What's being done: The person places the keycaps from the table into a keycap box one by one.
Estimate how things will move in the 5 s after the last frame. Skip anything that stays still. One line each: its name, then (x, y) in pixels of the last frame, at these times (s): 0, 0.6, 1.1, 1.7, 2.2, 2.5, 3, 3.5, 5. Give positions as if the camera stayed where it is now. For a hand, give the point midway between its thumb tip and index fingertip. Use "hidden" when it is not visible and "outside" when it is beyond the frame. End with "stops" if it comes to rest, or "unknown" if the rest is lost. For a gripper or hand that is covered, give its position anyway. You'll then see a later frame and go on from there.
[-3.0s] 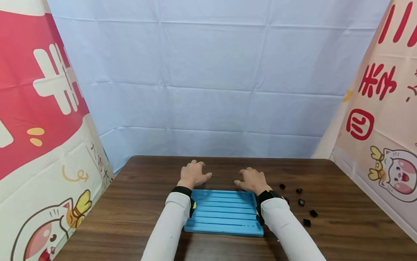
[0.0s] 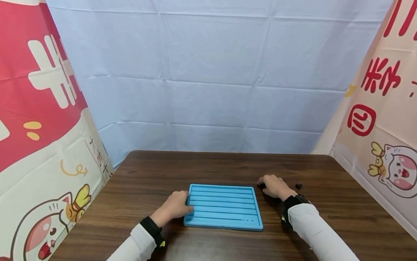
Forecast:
black keycap: (262, 186) (262, 186) (262, 186) (264, 183) (264, 181) (263, 180) (263, 180) (262, 180) (257, 179)
left hand: (196, 202) (194, 206) (194, 210) stops
right hand: (266, 186) (266, 187) (267, 187) (266, 185) (266, 182) (264, 181) (265, 182) (264, 181) (260, 180)

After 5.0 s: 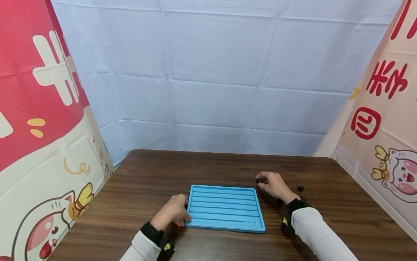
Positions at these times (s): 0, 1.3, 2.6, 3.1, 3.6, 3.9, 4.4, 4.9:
black keycap: (259, 181) (249, 183) (230, 185) (221, 185) (211, 187) (209, 187) (203, 187) (199, 188)
right hand: (262, 181) (254, 183) (235, 186) (226, 186) (217, 187) (215, 188) (209, 189) (204, 188)

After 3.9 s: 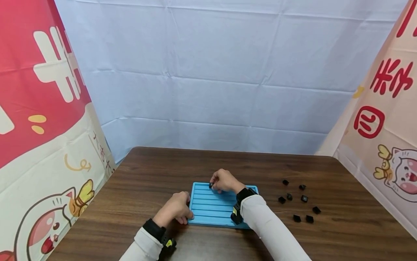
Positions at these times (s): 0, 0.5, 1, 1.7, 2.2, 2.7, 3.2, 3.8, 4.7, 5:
black keycap: (211, 185) (205, 185) (200, 186) stops
right hand: (217, 186) (211, 187) (206, 186) (205, 186) (204, 186) (203, 186) (204, 180) (208, 182) (233, 184) (241, 184)

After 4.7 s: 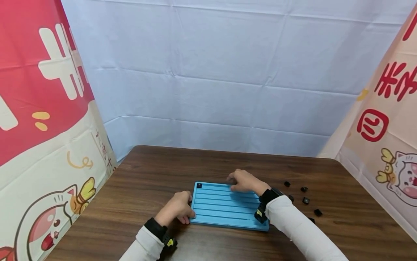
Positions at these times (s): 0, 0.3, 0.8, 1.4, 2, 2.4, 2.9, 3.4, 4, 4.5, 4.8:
black keycap: (283, 201) (283, 201) (283, 201) (283, 201) (283, 201) (282, 199) (281, 198) (281, 191) (281, 192) (277, 191) (276, 192)
right hand: (234, 185) (243, 184) (255, 185) (269, 192) (280, 200) (285, 201) (285, 201) (283, 193) (283, 195) (279, 192) (279, 192)

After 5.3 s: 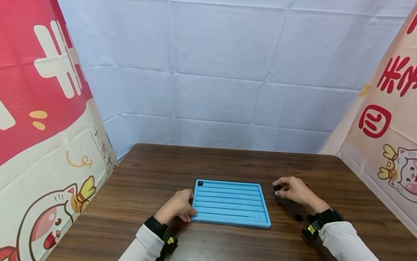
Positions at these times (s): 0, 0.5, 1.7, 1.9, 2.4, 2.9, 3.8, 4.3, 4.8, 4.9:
black keycap: (277, 188) (276, 192) (271, 188) (265, 187) (254, 187) (244, 184) (228, 184) (218, 184) (208, 184) (207, 184)
right hand: (279, 189) (279, 193) (274, 189) (269, 188) (258, 188) (248, 185) (234, 185) (223, 185) (213, 186) (212, 185)

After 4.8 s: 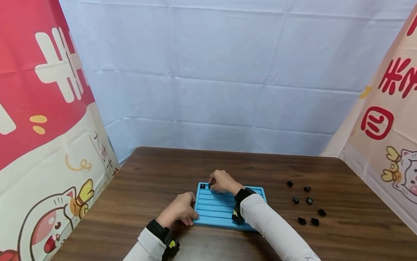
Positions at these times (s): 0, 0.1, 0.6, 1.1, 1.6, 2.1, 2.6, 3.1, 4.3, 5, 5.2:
right hand: (215, 187) (214, 187) (212, 186) (212, 186) (212, 186) (211, 187) (212, 187) (217, 188) (251, 185) (269, 184) (274, 184)

